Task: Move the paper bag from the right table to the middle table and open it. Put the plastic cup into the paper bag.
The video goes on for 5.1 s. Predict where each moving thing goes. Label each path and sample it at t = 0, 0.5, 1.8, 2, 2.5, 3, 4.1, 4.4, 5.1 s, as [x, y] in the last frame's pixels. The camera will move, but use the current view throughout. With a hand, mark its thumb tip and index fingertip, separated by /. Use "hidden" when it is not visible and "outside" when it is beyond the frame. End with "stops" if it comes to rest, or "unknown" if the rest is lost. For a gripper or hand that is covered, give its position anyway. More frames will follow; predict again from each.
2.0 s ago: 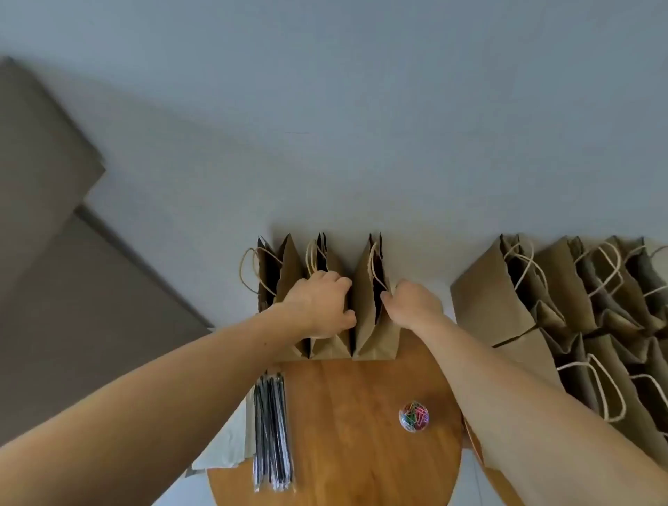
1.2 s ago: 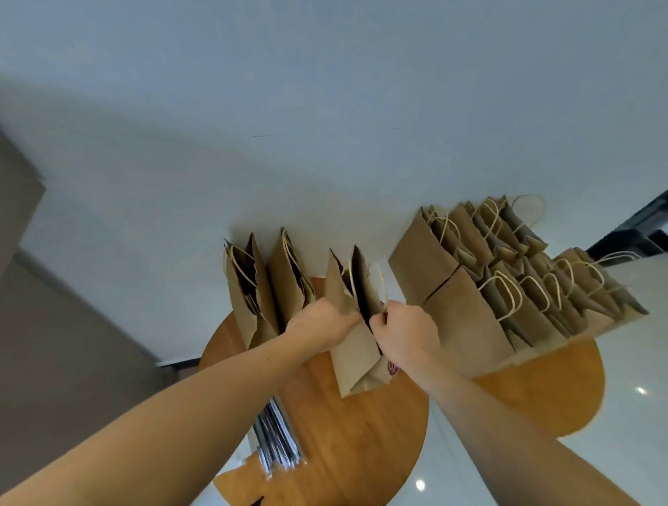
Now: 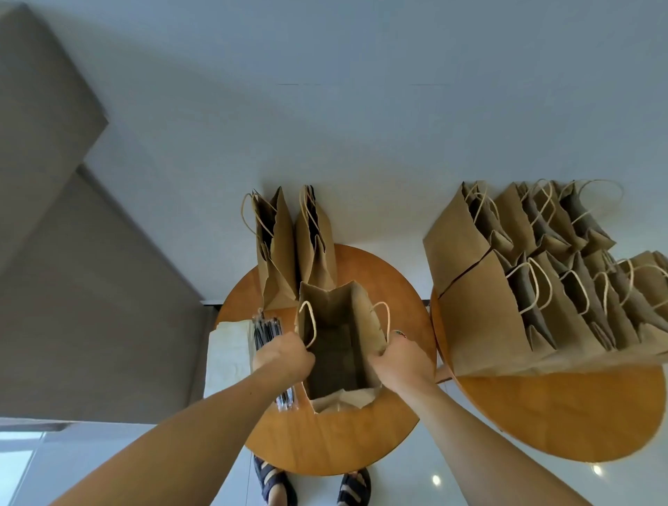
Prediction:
brown paper bag: [340, 347] [342, 350] hidden hidden hidden hidden [324, 361] [341, 357] [340, 350]
clear lidded plastic cup: hidden hidden outside outside outside outside [322, 204] [352, 252] [348, 311]
left hand: [303, 348]/[298, 353] [317, 350]/[307, 355] outside outside outside outside [270, 297]/[261, 282] [343, 357]/[309, 366] [306, 333]/[308, 352]
right hand: [369, 345]/[380, 353] [366, 344]/[376, 340] outside outside outside outside [299, 188]/[331, 135] [339, 244]/[367, 203] [335, 336]/[339, 273]

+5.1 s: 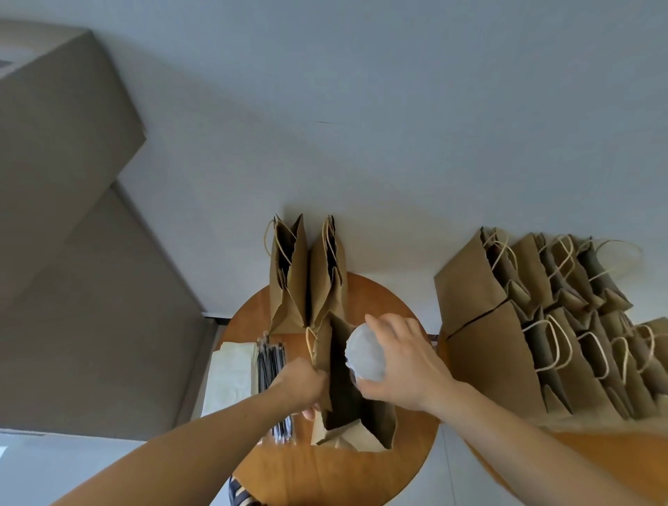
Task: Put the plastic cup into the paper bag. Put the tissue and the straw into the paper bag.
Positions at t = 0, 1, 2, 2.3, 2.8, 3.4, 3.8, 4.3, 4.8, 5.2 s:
clear lidded plastic cup: [366, 355] hidden [342, 389] stops
white tissue: [230, 378] [230, 378] [230, 378] [230, 378] [230, 378] [227, 372] [227, 374] [229, 373] [233, 370] [230, 363]
wrapped black straw: hidden hidden hidden hidden hidden hidden hidden [281, 376] [289, 374] [276, 360]
left hand: [317, 369]/[319, 389] [309, 391]/[309, 405] [300, 388]/[296, 379] [223, 355]/[219, 343] [213, 365]/[210, 358] [210, 367]/[208, 362] [223, 351]/[224, 364] [228, 368]/[232, 365] [232, 361]/[235, 359] [230, 350]/[234, 348]
right hand: [352, 380]/[360, 314] [324, 400]/[327, 367] [325, 301]/[322, 297] [239, 336]/[243, 346] [236, 380]/[261, 371] [248, 371]/[251, 378] [239, 373]/[242, 369] [276, 398]/[286, 394] [287, 385]/[286, 402] [269, 376]/[267, 385]

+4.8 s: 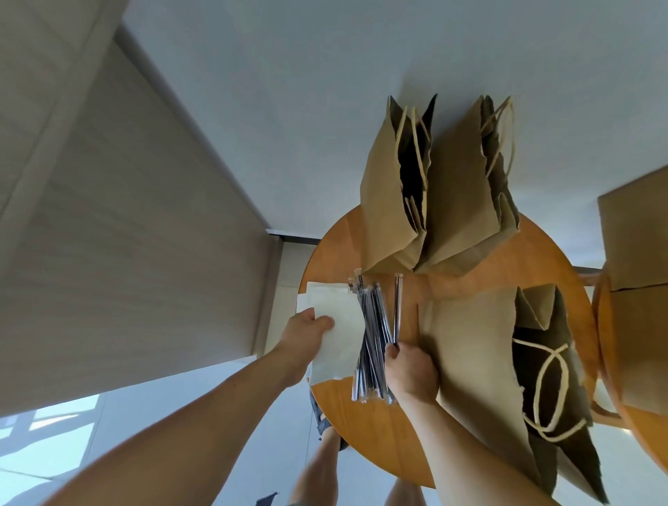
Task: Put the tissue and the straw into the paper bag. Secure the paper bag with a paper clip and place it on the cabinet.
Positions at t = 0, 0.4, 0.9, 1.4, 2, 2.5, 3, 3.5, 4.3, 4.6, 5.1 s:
brown paper bag: [506, 378] [506, 378] [506, 378] [506, 378] [506, 378] [506, 390] [517, 394] [520, 388] [522, 380] [510, 381] [503, 379]
white tissue: [336, 334] [338, 333] [404, 316] outside outside [563, 311] [509, 398] [488, 379] [552, 407] [552, 407] hidden
wrapped black straw: [397, 329] [395, 326] [405, 322] outside outside [561, 311] [505, 390] [487, 384] [545, 413] hidden hidden
left hand: [330, 318]/[332, 313] [332, 310]/[334, 304] [404, 297]/[394, 287] [618, 270]/[593, 245] [513, 392]/[504, 312] [478, 385]/[472, 409] [472, 394]/[477, 419] [470, 402]/[477, 434] [529, 421]/[500, 390] [553, 433]/[516, 377] [525, 418]/[517, 432]
right hand: [395, 342]/[393, 360] [384, 343]/[382, 356] [395, 349]/[390, 358] [639, 334]/[611, 276] outside [543, 310]/[542, 296] [514, 402]/[497, 385] [483, 373]/[480, 370] [662, 350]/[652, 309] [632, 375]/[570, 365] [582, 411]/[548, 385]

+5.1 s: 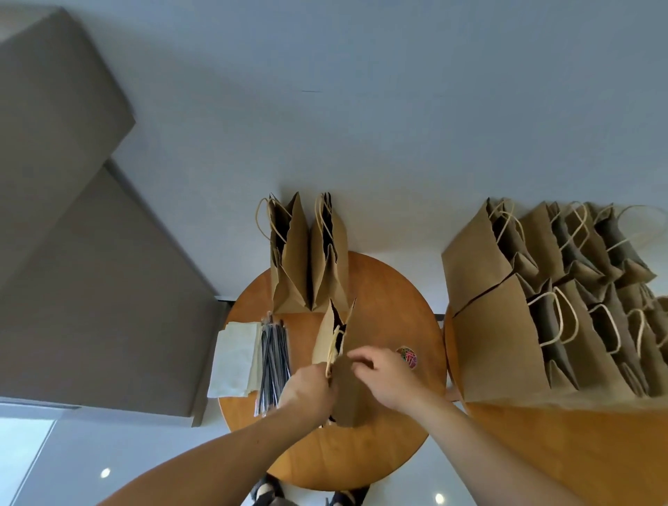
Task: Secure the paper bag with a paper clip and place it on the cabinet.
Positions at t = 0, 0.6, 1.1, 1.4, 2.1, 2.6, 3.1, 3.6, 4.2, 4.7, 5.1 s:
brown paper bag: [336, 363] [345, 399] [355, 392] [356, 384] [361, 369] [358, 371] [356, 376] [341, 388] [341, 390] stops
green paper clip: hidden hidden hidden hidden hidden hidden [403, 318] [354, 352] [347, 356] stops
left hand: [331, 374]/[330, 388] [329, 377]/[315, 387] [348, 363]/[342, 368] [349, 353]/[344, 362] [341, 347]/[328, 357] [340, 350]/[335, 359] [339, 351]/[323, 361] [342, 348]/[340, 352] [343, 355]/[342, 356] [344, 363]/[339, 360] [339, 356]/[337, 358]
right hand: [353, 360]/[346, 353] [356, 369]/[365, 370] [353, 371]/[360, 368] [355, 355]/[361, 361] [400, 354]/[407, 366] [402, 353]/[408, 368] [400, 320]/[402, 327] [356, 362]/[366, 368] [350, 354]/[359, 361] [351, 355]/[349, 353] [347, 347]/[345, 345]

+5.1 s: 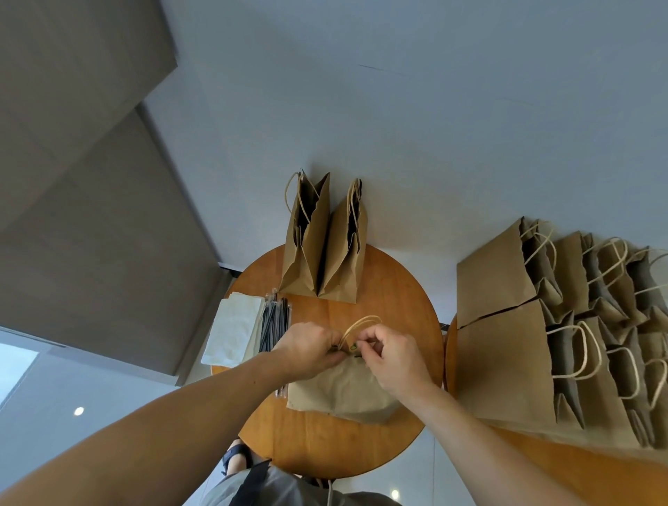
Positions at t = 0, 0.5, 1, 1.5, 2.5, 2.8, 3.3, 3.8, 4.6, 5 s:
brown paper bag: [342, 386] [344, 377] [343, 377] [344, 380] [343, 387] [346, 392] [353, 360] [245, 185] hidden hidden
green paper clip: [354, 351] [356, 336] [357, 335] [358, 340] [347, 371] [347, 371] [347, 329] [174, 20] hidden hidden
left hand: [346, 349]/[344, 350] [348, 332]/[342, 339] [351, 330]/[342, 337] [354, 331]/[342, 337] [338, 359]/[327, 352] [316, 383]/[318, 366] [304, 337]/[301, 339] outside unknown
right hand: [358, 341]/[356, 339] [358, 329]/[357, 326] [359, 329]/[360, 329] [360, 334]/[363, 335] [371, 357]/[381, 350] [392, 390]/[395, 367] [408, 329]/[408, 331] [376, 11]/[377, 6] unknown

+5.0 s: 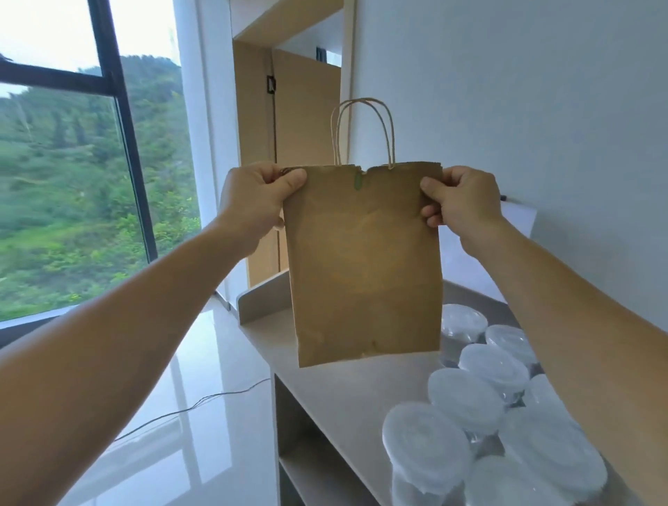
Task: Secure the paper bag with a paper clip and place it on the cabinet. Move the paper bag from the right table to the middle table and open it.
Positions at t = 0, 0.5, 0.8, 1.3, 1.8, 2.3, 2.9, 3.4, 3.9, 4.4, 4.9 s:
brown paper bag: [364, 263] [330, 261] [327, 263] [337, 265] [337, 266] [346, 267] [346, 267] hidden hidden hidden hidden
green paper clip: [358, 182] [329, 210] [332, 219] [339, 223] [343, 224] hidden hidden hidden hidden hidden hidden
left hand: [303, 174]/[302, 183] [296, 206]/[295, 212] [304, 215]/[303, 225] [319, 221]/[322, 227] [319, 222]/[320, 230] [354, 245]/[361, 223] [630, 378]/[639, 323] outside outside outside outside
right hand: [424, 182]/[423, 187] [372, 208]/[369, 211] [364, 215]/[360, 217] [364, 216]/[357, 220] [370, 220]/[365, 224] [389, 236]/[400, 246] outside outside outside outside outside

